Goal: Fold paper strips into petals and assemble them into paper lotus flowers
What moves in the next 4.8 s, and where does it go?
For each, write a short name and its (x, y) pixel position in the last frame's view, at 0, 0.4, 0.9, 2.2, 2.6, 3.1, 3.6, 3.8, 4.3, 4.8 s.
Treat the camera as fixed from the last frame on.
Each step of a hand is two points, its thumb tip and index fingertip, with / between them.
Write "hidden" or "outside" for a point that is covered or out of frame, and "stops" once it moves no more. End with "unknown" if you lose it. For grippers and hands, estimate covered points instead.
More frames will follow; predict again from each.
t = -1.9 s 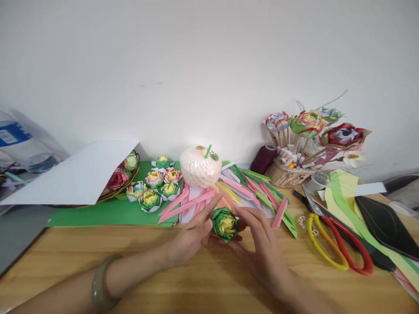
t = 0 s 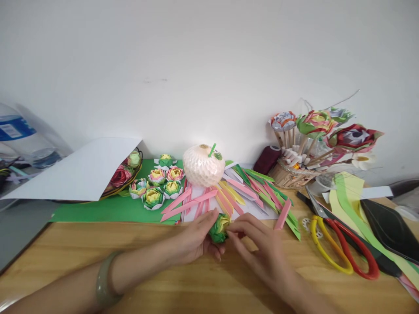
left hand: (220, 207)/(226, 227) (218, 205)/(225, 225) (219, 205)/(226, 227) (218, 211)/(224, 224) (218, 210)/(224, 218) (227, 226)/(225, 217) (229, 231)/(222, 212) (228, 230)/(220, 212) (228, 231)/(221, 212) (234, 241)/(223, 216)
right hand: (232, 231)/(226, 236) (226, 228)/(223, 247) (226, 227)/(225, 241) (231, 228)/(226, 241) (237, 221)/(232, 234) (231, 223)/(230, 234) (234, 223)/(235, 238) (233, 225)/(229, 235) (231, 227)/(227, 235) (231, 226)/(233, 240)

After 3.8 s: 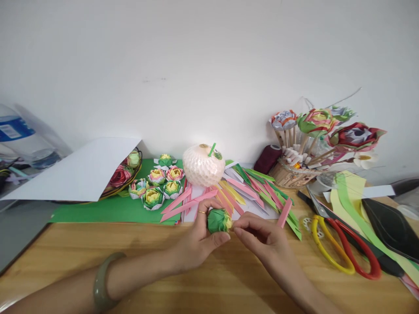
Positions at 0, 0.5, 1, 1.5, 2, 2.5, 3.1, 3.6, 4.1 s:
left hand: (229, 230)/(220, 212) (229, 232)/(221, 212) (234, 241)/(224, 216) (235, 243)/(227, 221) (227, 234)/(222, 215) (231, 238)/(225, 217) stops

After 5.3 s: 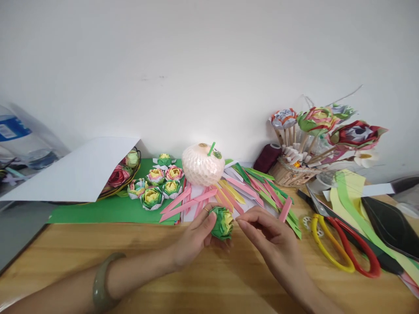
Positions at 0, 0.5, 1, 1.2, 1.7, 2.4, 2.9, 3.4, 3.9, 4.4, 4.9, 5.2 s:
green and yellow paper lotus: (221, 223) (220, 227) (221, 233) (221, 233) (220, 224) (223, 227) (225, 227) (224, 228) (225, 226) (221, 220) (222, 227) (222, 229)
left hand: (215, 211)/(225, 212) (214, 203)/(235, 220) (219, 207)/(232, 234) (221, 208)/(232, 234) (215, 205)/(228, 213) (223, 226)/(229, 214) (231, 240)/(234, 218) (231, 241)/(234, 219) (228, 236)/(233, 216) (212, 201)/(230, 203) (218, 206)/(234, 222) (219, 209)/(231, 229)
right hand: (241, 221)/(238, 230) (236, 227)/(232, 231) (235, 231)/(232, 236) (236, 231)/(231, 238) (239, 221)/(237, 232) (234, 225)/(236, 238) (239, 219)/(237, 235) (235, 225)/(231, 230) (235, 224)/(238, 237) (241, 224)/(235, 222) (241, 227)/(231, 222) (237, 230)/(231, 233)

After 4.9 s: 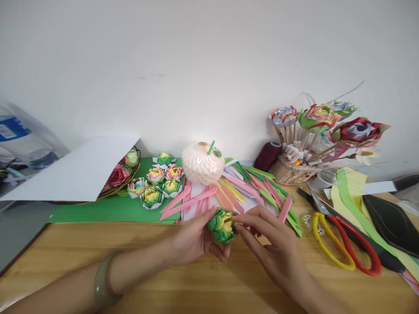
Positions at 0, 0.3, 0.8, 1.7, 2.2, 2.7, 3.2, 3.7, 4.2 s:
left hand: (217, 204)/(234, 220) (219, 207)/(231, 227) (218, 207)/(230, 229) (219, 210)/(230, 232) (218, 205)/(230, 227) (218, 206)/(231, 226) (218, 206)/(233, 223) (217, 206)/(231, 228) (217, 208)/(228, 234)
right hand: (241, 226)/(231, 221) (237, 228)/(231, 231) (237, 223)/(232, 231) (238, 234)/(232, 234) (240, 220)/(236, 225) (239, 238)/(225, 229) (242, 232)/(232, 228) (242, 235)/(235, 229) (239, 238)/(230, 232)

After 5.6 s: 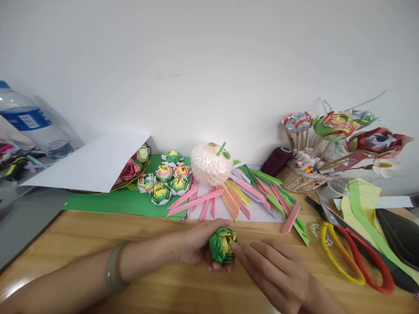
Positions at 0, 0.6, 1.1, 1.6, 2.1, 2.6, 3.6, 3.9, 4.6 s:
green and yellow paper lotus: (223, 245) (223, 241) (223, 237) (222, 237) (222, 236) (227, 216) (239, 225) (236, 226) (241, 226)
left hand: (228, 221)/(232, 253) (228, 214)/(240, 246) (226, 210)/(240, 238) (226, 209)/(240, 239) (224, 207)/(238, 234) (221, 196)/(233, 207) (240, 232)/(235, 210) (243, 239)/(231, 215) (245, 250)/(233, 205)
right hand: (249, 265)/(233, 253) (248, 255)/(237, 259) unknown

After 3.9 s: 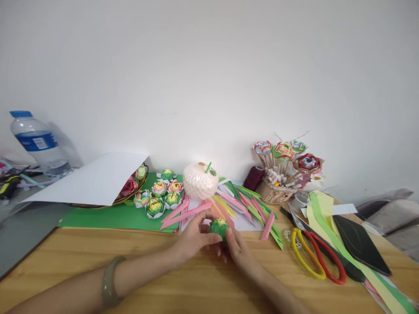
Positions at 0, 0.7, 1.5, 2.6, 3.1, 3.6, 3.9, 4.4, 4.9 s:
green and yellow paper lotus: (219, 229) (223, 228) (198, 232) (131, 216) stops
bunch of folded pink paper strips: (183, 212) (183, 212) (183, 212) (183, 212) (183, 212) (199, 212) (206, 212) (214, 217) (216, 214)
left hand: (224, 236)/(216, 221) (226, 246)/(217, 212) (202, 249)/(204, 222) (109, 236)/(119, 218) (192, 255)/(196, 249) (192, 224)/(196, 214) (198, 224)/(202, 209) (209, 229)/(213, 221) (213, 237)/(224, 221)
right hand: (225, 226)/(216, 243) (225, 243)/(214, 212) (221, 236)/(224, 206) (236, 248)/(219, 247) unknown

